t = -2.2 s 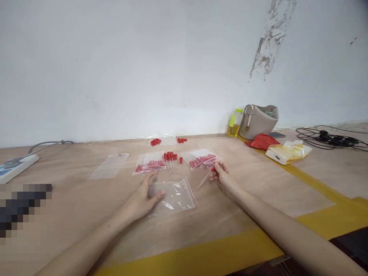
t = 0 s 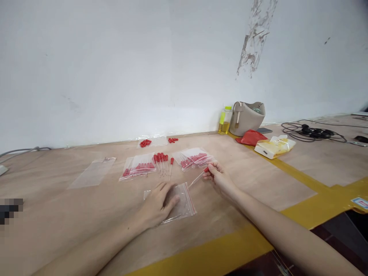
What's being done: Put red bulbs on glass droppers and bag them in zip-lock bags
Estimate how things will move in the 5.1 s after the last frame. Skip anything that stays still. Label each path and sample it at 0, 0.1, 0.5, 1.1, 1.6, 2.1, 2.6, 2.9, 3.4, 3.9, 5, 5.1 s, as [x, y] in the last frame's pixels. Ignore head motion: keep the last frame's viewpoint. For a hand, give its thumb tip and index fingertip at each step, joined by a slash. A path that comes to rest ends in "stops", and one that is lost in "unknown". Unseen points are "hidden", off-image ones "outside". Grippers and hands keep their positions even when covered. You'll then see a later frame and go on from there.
glass droppers with red bulbs: [199, 177] [197, 184] [198, 203] [199, 182] [200, 183] [197, 183] [187, 187] [184, 194] [180, 195] [181, 196] [173, 200] [173, 200]
left hand: [177, 198]/[179, 186] [175, 197]/[179, 192] [173, 199]/[178, 189] [174, 208]/[177, 189] [174, 207]/[181, 193] [176, 207]/[185, 196] [176, 206]/[181, 187] [177, 205]/[180, 188] [176, 202]/[181, 187] [164, 214]/[171, 197] [158, 211]/[168, 198] [159, 212]/[169, 198]
right hand: [206, 165]/[208, 166] [203, 167]/[203, 170] [191, 179]/[191, 187] [206, 165]/[207, 169] [205, 166]/[206, 170] [205, 166]/[207, 171] [196, 179]/[200, 180] [192, 195]/[190, 190] [188, 194]/[189, 192] [192, 197]/[183, 186] unknown

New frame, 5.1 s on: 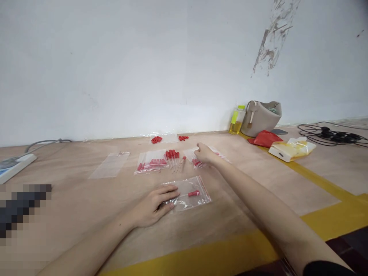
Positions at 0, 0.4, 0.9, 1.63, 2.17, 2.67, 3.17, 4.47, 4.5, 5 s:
glass dropper with red bulb: [183, 164] [181, 174] [198, 160] [203, 182] [187, 188] hidden hidden hidden hidden hidden
glass droppers with red bulbs: hidden hidden hidden hidden hidden [177, 160] hidden [189, 187] [188, 187] hidden
left hand: [173, 205]/[182, 193] [173, 205]/[182, 193] [173, 205]/[181, 192] [173, 204]/[180, 188] [174, 204]/[179, 185] [172, 202]/[180, 191] [171, 202]/[179, 192] [173, 201]/[178, 183] [173, 201]/[178, 183] [173, 201]/[179, 189]
right hand: [197, 153]/[195, 150] [183, 171]/[184, 168] [208, 161]/[206, 161] [212, 178]/[211, 179] [195, 184]/[198, 182] [186, 161]/[185, 162] unknown

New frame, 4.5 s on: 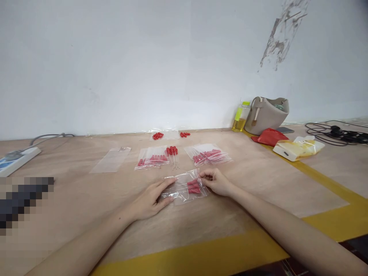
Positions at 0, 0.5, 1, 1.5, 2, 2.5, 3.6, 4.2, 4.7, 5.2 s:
glass droppers with red bulbs: hidden [176, 156] [182, 155] [212, 158] [205, 169] [188, 182] hidden hidden hidden hidden
glass dropper with red bulb: hidden hidden [180, 155] [185, 155] [185, 155] [185, 155] hidden [208, 165] [189, 180] [184, 179]
right hand: [197, 181]/[198, 182] [186, 157]/[186, 157] [180, 156]/[181, 155] [208, 155]/[215, 144] [211, 161]/[215, 161] [199, 177]/[197, 177] unknown

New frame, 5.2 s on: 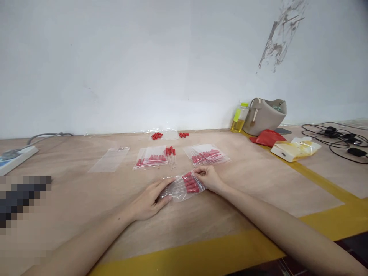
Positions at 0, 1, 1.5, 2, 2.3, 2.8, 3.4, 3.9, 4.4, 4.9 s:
clear zip-lock bag: [182, 186] [196, 150] [187, 156] stops
clear zip-lock bag: [109, 159] [109, 159] [112, 158] [143, 168] [178, 178] [185, 188] [179, 180] [180, 183] [181, 187] [181, 186]
glass droppers with red bulbs: hidden hidden hidden hidden hidden [174, 156] [173, 156] [196, 148] [215, 170] [205, 174]
left hand: [171, 196]/[177, 179] [135, 165]/[134, 161] [114, 163]/[110, 162] unknown
right hand: [191, 174]/[192, 176] [207, 147]/[204, 148] [195, 161]/[199, 157] [201, 164]/[201, 161] [207, 160]/[205, 159] [196, 157]/[193, 160] [169, 149]/[171, 148] [191, 138]/[190, 138] [221, 157]/[221, 157] [213, 164]/[215, 164]

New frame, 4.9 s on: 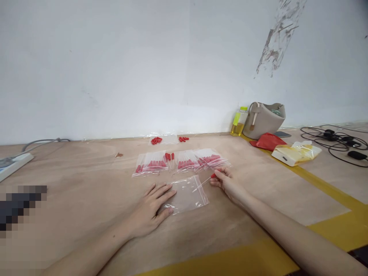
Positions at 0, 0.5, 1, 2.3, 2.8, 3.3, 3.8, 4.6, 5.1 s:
glass droppers with red bulbs: [206, 181] [195, 193] [187, 198] [190, 198] [190, 198] [190, 198] [190, 198] hidden hidden
glass droppers with red bulbs: hidden hidden hidden [174, 161] [172, 161] [183, 153] [215, 173] [190, 194] hidden
right hand: [215, 170]/[217, 170] [205, 194]/[205, 189] [197, 196]/[201, 194] [201, 165]/[198, 164] [169, 149]/[176, 156] [180, 139]/[179, 141] [220, 163]/[222, 160] [204, 191]/[200, 187] [181, 160]/[180, 161]

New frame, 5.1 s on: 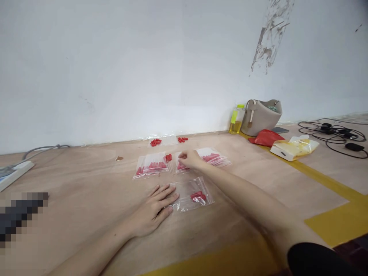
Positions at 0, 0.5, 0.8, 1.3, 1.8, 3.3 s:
glass droppers with red bulbs: [171, 162] [173, 158] [214, 163] [204, 179] [195, 188] hidden
right hand: [180, 161]/[179, 161] [172, 152]/[173, 149] [214, 160]/[216, 148] [211, 173]/[214, 169] [203, 187]/[202, 182] [170, 151]/[173, 146]

